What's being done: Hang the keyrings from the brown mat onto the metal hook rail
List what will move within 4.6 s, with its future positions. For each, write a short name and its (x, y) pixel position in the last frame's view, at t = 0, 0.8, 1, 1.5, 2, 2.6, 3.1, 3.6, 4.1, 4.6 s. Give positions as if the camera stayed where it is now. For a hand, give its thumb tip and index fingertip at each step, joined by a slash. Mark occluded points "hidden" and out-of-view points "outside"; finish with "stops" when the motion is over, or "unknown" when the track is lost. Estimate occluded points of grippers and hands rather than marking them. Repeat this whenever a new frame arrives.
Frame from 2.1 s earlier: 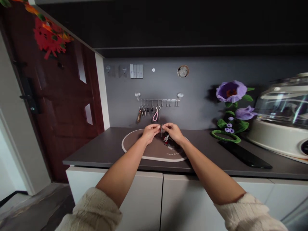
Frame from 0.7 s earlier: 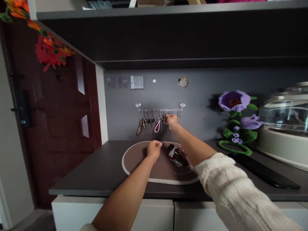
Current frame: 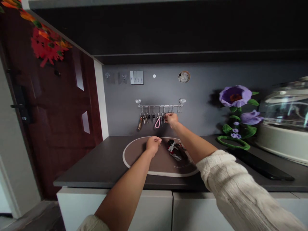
keyring with bright red tag: (172, 149) (172, 149) (172, 149) (172, 149) (165, 149) (160, 144) (162, 143) (162, 143) (166, 142) (168, 129)
left hand: (161, 140)/(162, 141) (167, 150)/(169, 149) (167, 150)/(169, 150) (165, 150)/(165, 151) (160, 141)/(161, 144) (157, 134)/(159, 136) (159, 135)/(160, 135) (162, 136)/(162, 136) (163, 135)/(162, 136) (161, 136)/(162, 141)
right hand: (166, 115)/(165, 115) (169, 130)/(168, 130) (171, 134)/(169, 134) (170, 137)/(169, 137) (169, 137)/(168, 137) (165, 139)/(164, 138) (165, 137)/(163, 135) (165, 137)/(164, 137) (168, 134)/(167, 135) (170, 123)/(170, 125)

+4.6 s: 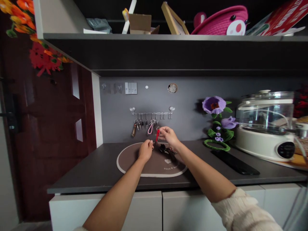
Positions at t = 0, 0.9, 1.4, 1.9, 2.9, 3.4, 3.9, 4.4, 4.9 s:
keyring with bright red tag: (158, 134) (160, 124) stops
left hand: (152, 141)/(153, 145) (152, 141)/(153, 146) (152, 141)/(153, 146) (152, 142)/(152, 146) (157, 150)/(159, 148) (158, 152)/(160, 151) (157, 152)/(159, 152) (156, 148)/(158, 147) (155, 141)/(154, 140)
right hand: (160, 129)/(160, 130) (161, 119)/(161, 120) (161, 120)/(161, 120) (162, 122)/(161, 122) (163, 136)/(162, 135) (163, 142)/(162, 141) (164, 143)/(163, 142) (163, 142)/(163, 142) (161, 142)/(161, 141)

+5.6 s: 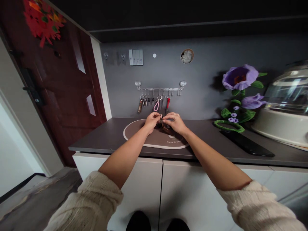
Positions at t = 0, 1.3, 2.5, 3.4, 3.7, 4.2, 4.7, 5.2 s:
black keys with brown strap: (163, 124) (168, 123) (176, 106) (174, 100) (174, 100) (173, 101) (172, 104) (172, 104)
left hand: (162, 115)/(160, 116) (166, 118)/(165, 117) (162, 117)/(162, 120) (162, 118)/(162, 122) (162, 118)/(162, 122) (162, 119)/(162, 122) (162, 120)/(163, 122) (164, 122)/(164, 122)
right hand: (163, 120)/(163, 119) (168, 115)/(167, 115) (175, 96)/(175, 98) (175, 93)/(174, 95) (175, 94)/(174, 96) (176, 98)/(173, 98) (176, 101)/(174, 99) (171, 116)/(171, 117)

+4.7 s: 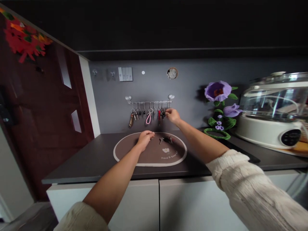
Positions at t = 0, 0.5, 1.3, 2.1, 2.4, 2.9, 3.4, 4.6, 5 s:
large ring with dark keys: (165, 140) (165, 140) (162, 141) (160, 138) (160, 137) (159, 136) (163, 131) (168, 114) (168, 116)
right hand: (166, 113)/(164, 111) (163, 129)/(163, 129) (164, 140)/(161, 139) (160, 134)/(159, 135) (159, 133)/(159, 133) (160, 132)/(160, 133) (164, 127)/(164, 128) (170, 108)/(170, 108) (169, 111)/(169, 111)

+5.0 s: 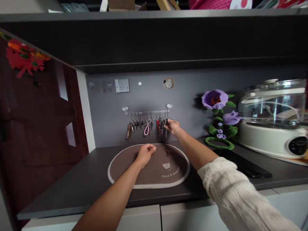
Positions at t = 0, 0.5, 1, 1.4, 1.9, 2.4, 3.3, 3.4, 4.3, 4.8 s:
small keyring with reddish charm: (169, 153) (169, 153) (169, 153) (169, 153) (168, 153) (166, 153) (168, 148) (169, 146) (172, 121) (170, 120)
right hand: (167, 120)/(167, 120) (168, 124)/(168, 122) (170, 133)/(170, 131) (170, 146)/(170, 147) (168, 149)/(169, 151) (165, 145)/(167, 146) (169, 139)/(169, 140) (170, 138)/(170, 140) (171, 115)/(171, 117) (169, 115)/(170, 117)

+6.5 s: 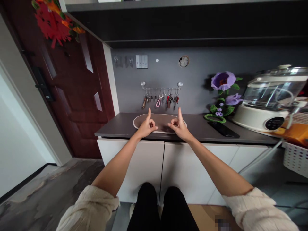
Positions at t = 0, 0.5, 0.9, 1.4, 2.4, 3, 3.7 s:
keyring with bright red tag: (168, 99) (168, 99) (168, 99) (169, 99) (170, 112) (168, 124) (168, 121)
black keys with brown strap: (171, 100) (171, 100) (171, 100) (172, 99) (172, 116) (172, 122) (171, 123)
large ring with dark keys: (175, 101) (175, 101) (175, 101) (175, 98) (175, 115) (175, 121) (173, 122)
small keyring with reddish charm: (178, 99) (178, 99) (178, 99) (177, 97) (176, 112) (176, 119) hidden
bunch of keys with brown fob: (147, 100) (147, 100) (148, 99) (151, 98) (150, 113) (149, 117) (150, 119)
keyring with pink loop: (159, 102) (159, 102) (159, 102) (159, 102) (159, 102) (159, 102) (163, 95)
left hand: (158, 127)/(149, 109) (152, 108)/(144, 99) (154, 98)/(147, 97) (157, 96)/(150, 96) (156, 110)/(152, 108) (152, 115)/(147, 118) (150, 113)/(145, 116)
right hand: (169, 124)/(180, 108) (174, 108)/(181, 101) (172, 100)/(182, 97) (169, 97)/(180, 95) (168, 113)/(170, 113) (168, 114)/(171, 112) (162, 96)/(163, 96)

